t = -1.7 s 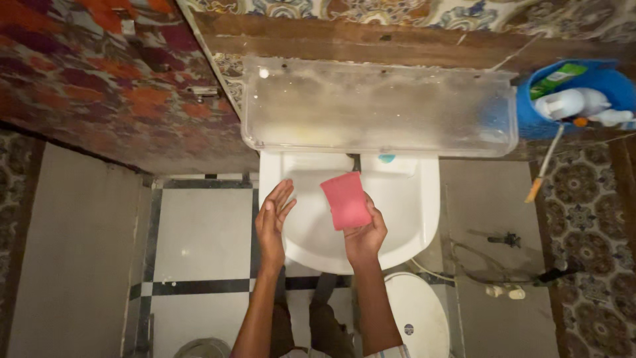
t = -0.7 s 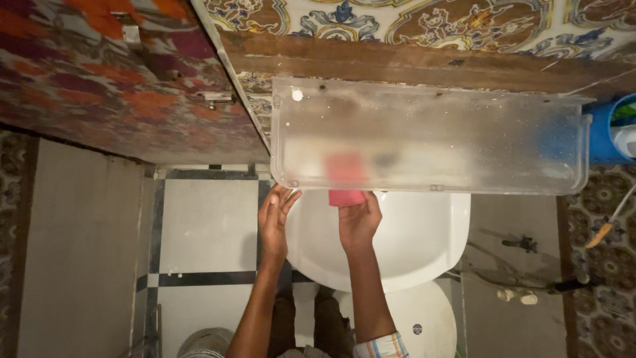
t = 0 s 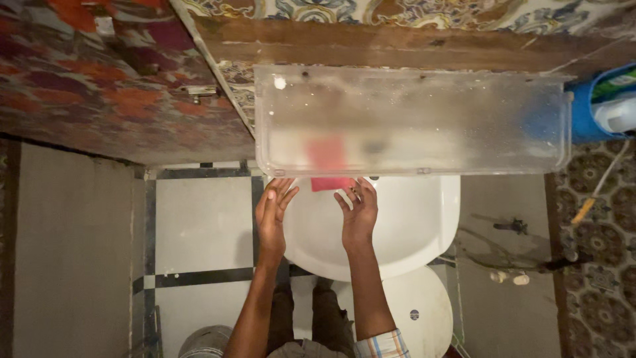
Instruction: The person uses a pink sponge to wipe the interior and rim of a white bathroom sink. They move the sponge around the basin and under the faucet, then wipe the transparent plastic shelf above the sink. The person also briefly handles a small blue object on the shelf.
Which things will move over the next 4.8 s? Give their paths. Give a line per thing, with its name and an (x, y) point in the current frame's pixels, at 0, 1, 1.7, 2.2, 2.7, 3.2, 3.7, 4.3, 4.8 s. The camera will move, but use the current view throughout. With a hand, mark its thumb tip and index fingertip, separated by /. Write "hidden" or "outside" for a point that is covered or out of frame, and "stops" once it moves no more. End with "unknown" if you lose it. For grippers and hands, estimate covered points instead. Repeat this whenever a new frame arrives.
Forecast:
small blue soap bar: hidden hidden hidden hidden (398, 179) (386, 203) (361, 173) (330, 106) (304, 92)
left hand: (270, 192)/(282, 174) (333, 189)/(348, 180) (327, 185)/(339, 177) (318, 183)/(328, 169) (290, 210)/(306, 176) (219, 270)/(249, 212) (142, 271)/(197, 195) (86, 199)/(155, 117) (73, 154)/(148, 91)
right hand: (367, 186)/(360, 179) (418, 182)/(422, 168) (397, 186)/(403, 169) (410, 175)/(409, 169) (404, 188)/(406, 172) (401, 235)/(398, 202) (378, 216)/(376, 174) (338, 143)/(337, 105) (312, 118)/(307, 95)

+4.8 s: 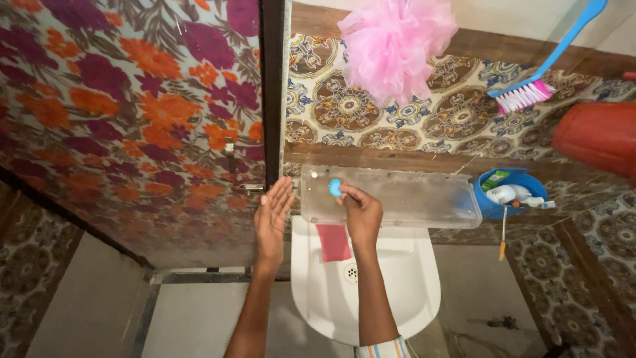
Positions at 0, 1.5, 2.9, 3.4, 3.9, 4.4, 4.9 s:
pink sponge: (333, 242) (333, 242) (338, 244) (336, 240) (363, 248) (383, 264) (391, 274)
left hand: (261, 196)/(282, 179) (292, 263)/(303, 246) (298, 249)/(303, 240) (301, 252)/(302, 245) (314, 252)/(315, 242) (329, 267)/(329, 256) (335, 277)/(332, 265)
right hand: (345, 194)/(341, 185) (358, 259)/(356, 247) (342, 268)/(336, 241) (336, 257)/(336, 252) (376, 252)/(367, 245) (401, 269)/(389, 257) (410, 278)/(402, 270)

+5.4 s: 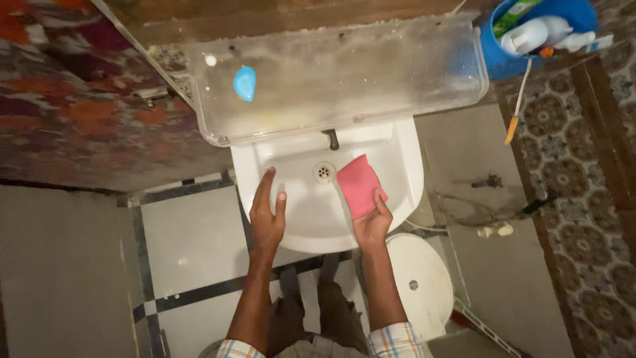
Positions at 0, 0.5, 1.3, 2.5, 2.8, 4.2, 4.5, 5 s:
pink sponge: (362, 186) (354, 188) (342, 200) (336, 193) (337, 192) (330, 188) (308, 190) (331, 205)
left hand: (282, 191)/(271, 170) (298, 195)/(284, 175) (296, 192)/(286, 178) (311, 199)/(289, 173) (307, 196)/(290, 174) (287, 200)/(285, 174) (290, 204)/(283, 176) (283, 202)/(283, 175)
right hand: (378, 189)/(369, 175) (354, 192)/(353, 177) (336, 207)/(335, 195) (325, 204)/(328, 179) (326, 202)/(329, 177) (315, 204)/(320, 177) (290, 205)/(297, 178) (320, 220)/(316, 199)

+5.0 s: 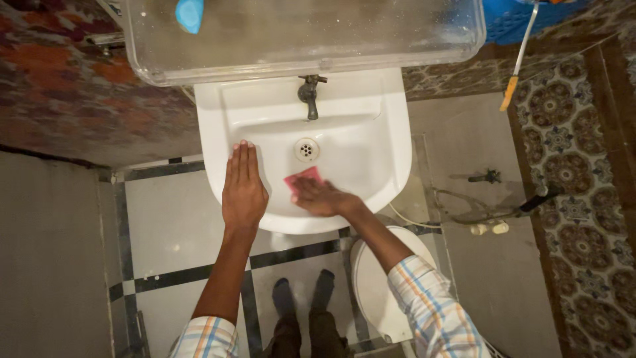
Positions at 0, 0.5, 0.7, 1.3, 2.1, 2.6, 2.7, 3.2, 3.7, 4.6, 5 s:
pink sponge: (306, 185) (351, 160) (335, 165) (263, 166) (298, 187) (350, 172) (354, 170) (331, 184) (277, 191) (332, 190) (335, 186)
left hand: (248, 176)/(248, 145) (248, 175)/(250, 147) (247, 175)/(250, 148) (259, 173)/(250, 148) (249, 180)/(249, 146) (250, 179)/(251, 148) (249, 180)/(250, 148) (248, 177)/(250, 147) (258, 172)/(249, 149) (251, 172)/(250, 149) (270, 170)/(259, 148)
right hand: (292, 200)/(291, 179) (321, 191)/(332, 158) (307, 194)/(322, 162) (273, 154)/(252, 150) (289, 187)/(296, 182) (338, 171)/(339, 159) (343, 166)/(342, 155) (320, 177)/(325, 174) (258, 180)/(269, 177) (324, 196)/(326, 174) (326, 185)/(329, 167)

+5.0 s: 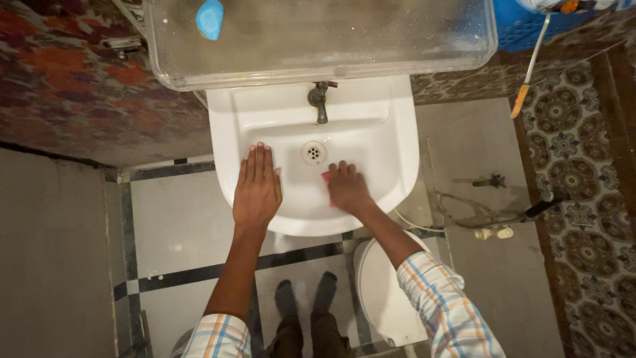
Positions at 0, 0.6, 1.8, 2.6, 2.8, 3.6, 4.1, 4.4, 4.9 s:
pink sponge: (340, 186) (282, 203) (362, 154) (383, 156) (386, 147) (362, 146) (362, 163) (375, 159) (360, 148)
right hand: (331, 185)/(334, 168) (265, 209)/(267, 181) (353, 167)/(347, 148) (371, 164)/(366, 153) (374, 158)/(370, 142) (355, 155)/(346, 143) (363, 170)/(346, 163) (373, 170)/(362, 159) (362, 157)/(347, 143)

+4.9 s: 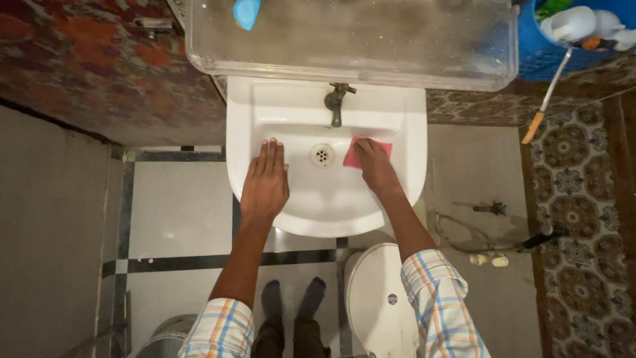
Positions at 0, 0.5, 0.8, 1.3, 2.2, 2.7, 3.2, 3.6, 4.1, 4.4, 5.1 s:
pink sponge: (368, 153) (362, 162) (378, 172) (397, 151) (363, 163) (385, 174) (391, 153) (369, 153) (377, 173) (382, 164) (370, 159)
right hand: (368, 162)/(356, 146) (365, 172)/(349, 156) (371, 177)/(364, 167) (395, 159)/(382, 146) (364, 172)/(348, 157) (379, 181)/(374, 176) (387, 163)/(376, 152) (369, 161)/(356, 148) (375, 182)/(367, 170) (382, 172)/(374, 161) (373, 164)/(362, 154)

